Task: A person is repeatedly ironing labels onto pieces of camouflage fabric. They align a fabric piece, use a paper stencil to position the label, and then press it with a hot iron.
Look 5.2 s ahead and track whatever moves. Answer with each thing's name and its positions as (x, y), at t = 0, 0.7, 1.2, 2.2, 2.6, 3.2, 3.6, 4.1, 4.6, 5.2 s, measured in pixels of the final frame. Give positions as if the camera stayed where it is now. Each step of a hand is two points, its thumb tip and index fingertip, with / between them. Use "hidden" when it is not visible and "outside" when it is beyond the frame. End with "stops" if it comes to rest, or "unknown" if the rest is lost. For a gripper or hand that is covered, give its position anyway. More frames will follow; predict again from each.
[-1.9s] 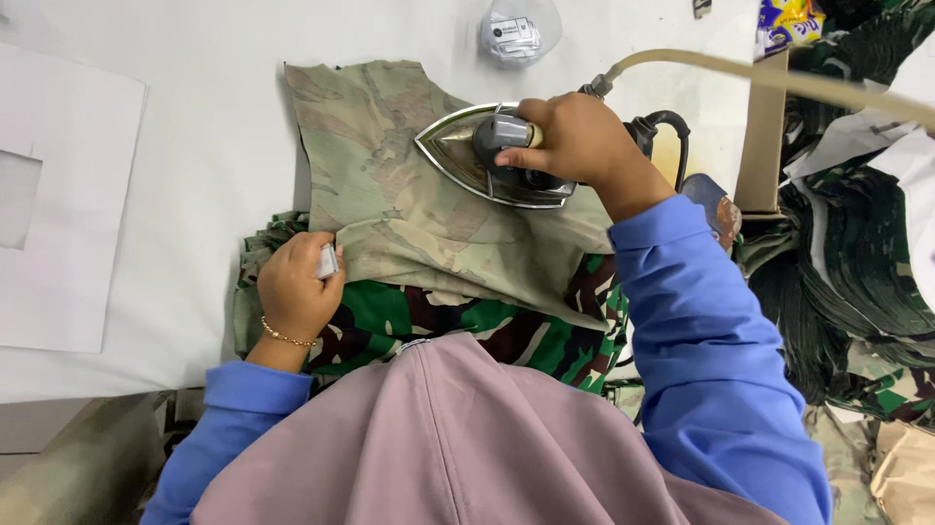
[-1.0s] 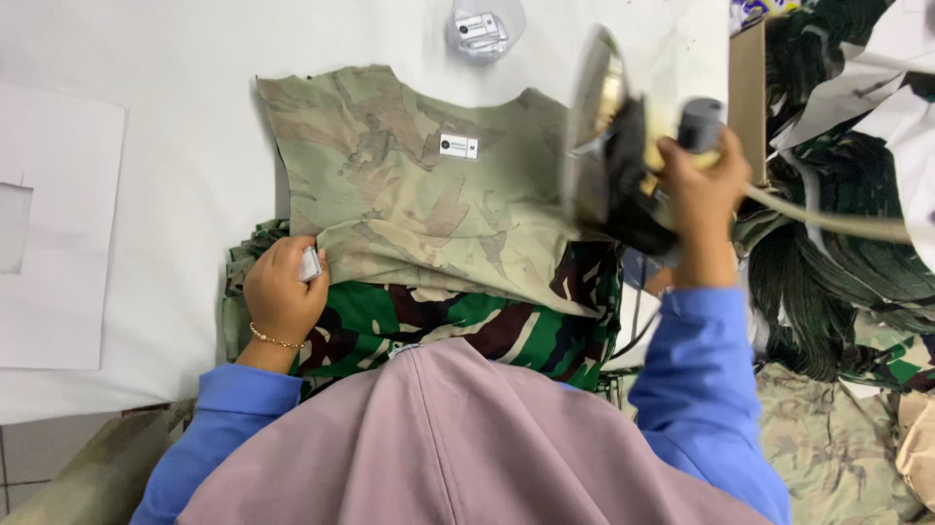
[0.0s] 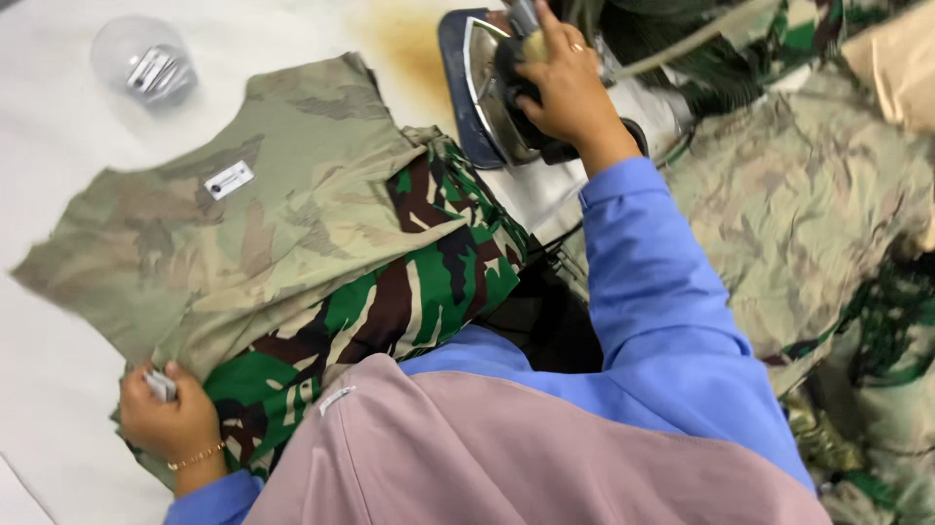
steam iron: (523, 90) (497, 87) (496, 91) (497, 91) (497, 93) (495, 93) (496, 93) (499, 92) (505, 100) (514, 84)
stack of white labels: (161, 385) (168, 376) (167, 380) (169, 382) (170, 382) (170, 382) (170, 383) (170, 380) (168, 379) (134, 432)
camouflage fabric piece: (314, 299) (311, 290) (310, 292) (314, 290) (315, 290) (315, 290) (316, 290) (317, 290) (317, 301) (278, 302)
left hand: (168, 376)/(155, 374) (176, 369)/(160, 367) (176, 372)/(159, 370) (178, 373)/(161, 370) (178, 374)/(163, 371) (178, 373)/(163, 370) (179, 373)/(162, 370) (179, 373)/(163, 369) (172, 371)/(161, 364) (145, 409)/(133, 413)
right hand: (528, 108)/(518, 80) (526, 123)/(510, 84) (517, 121)/(509, 88) (511, 125)/(513, 86) (518, 120)/(514, 90) (513, 122)/(519, 87) (519, 120)/(512, 92) (517, 123)/(513, 87) (515, 119)/(510, 84) (416, 227)/(416, 219)

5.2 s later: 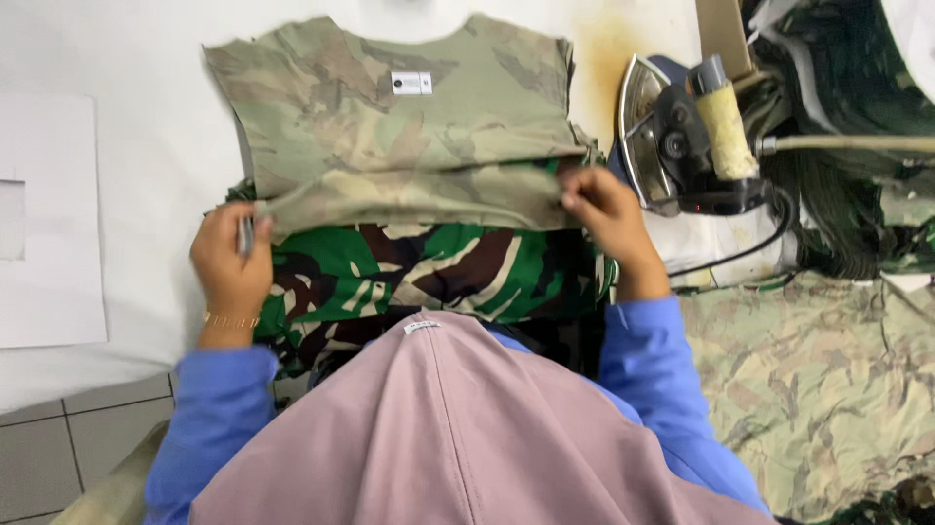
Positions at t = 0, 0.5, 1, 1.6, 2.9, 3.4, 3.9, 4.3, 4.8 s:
stack of white labels: (245, 233) (248, 39) (256, 42) (232, 6) (329, 84) (353, 232) (363, 270) stops
camouflage fabric piece: (416, 198) (403, 113) (400, 114) (391, 105) (403, 100) (399, 108) stops
left hand: (264, 220)/(254, 217) (263, 51)/(249, 42) (264, 43)/(248, 35) (233, 36)/(224, 12) (347, 97)/(348, 79) (362, 228)/(392, 201) (373, 260)/(395, 243) (354, 228)/(405, 224) (361, 230)/(406, 229)
right hand: (557, 205)/(562, 198) (535, 61)/(537, 49) (509, 38)/(515, 30) (479, 27)/outside (461, 104)/(465, 61) (388, 212)/(376, 180) (375, 256)/(374, 228) (374, 254)/(376, 229) (377, 257)/(379, 237)

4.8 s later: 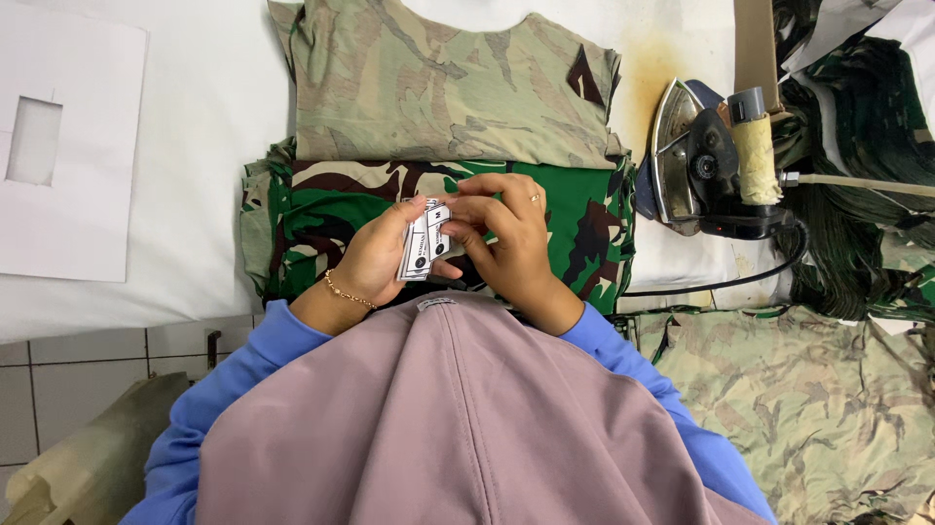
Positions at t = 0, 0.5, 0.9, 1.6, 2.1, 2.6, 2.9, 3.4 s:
steam iron: (711, 163) (711, 163) (711, 163) (711, 163) (711, 163) (711, 163) (711, 163) (676, 140)
stack of white labels: (418, 244) (409, 228) (376, 119) (436, 54) (437, 60) (398, 26) (269, 53) (227, 137)
single white label: (438, 230) (453, 218) (484, 77) (462, 50) (463, 54) (468, 45) stops
left hand: (423, 201)/(461, 207) (407, 189)/(454, 199) (408, 104)/(405, 113) (446, 76)/(442, 44) (444, 80)/(443, 53) (416, 50)/(411, 14) (316, 73)/(306, 40) (228, 120)/(256, 103)
right hand: (443, 227)/(450, 207) (469, 223)/(466, 216) (501, 90)/(505, 80) (476, 72)/(476, 44) (476, 74)/(478, 45) (508, 79)/(511, 50) (661, 76)/(701, 38) (668, 88)/(691, 81)

